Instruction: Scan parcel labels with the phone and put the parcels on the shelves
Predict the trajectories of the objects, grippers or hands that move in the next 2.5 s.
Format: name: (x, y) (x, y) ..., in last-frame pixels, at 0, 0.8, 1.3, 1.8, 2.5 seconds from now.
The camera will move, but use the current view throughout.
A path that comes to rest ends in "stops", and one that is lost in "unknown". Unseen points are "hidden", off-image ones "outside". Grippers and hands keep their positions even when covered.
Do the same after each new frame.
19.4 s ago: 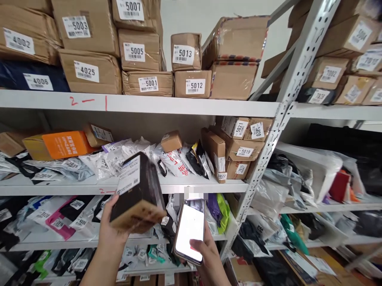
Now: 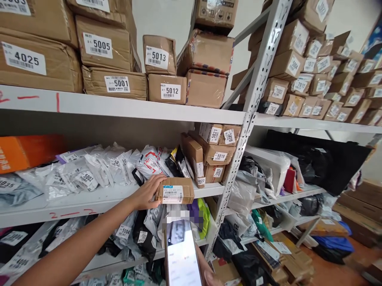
smartphone: hidden (171, 248) (172, 246) (179, 245) (180, 250)

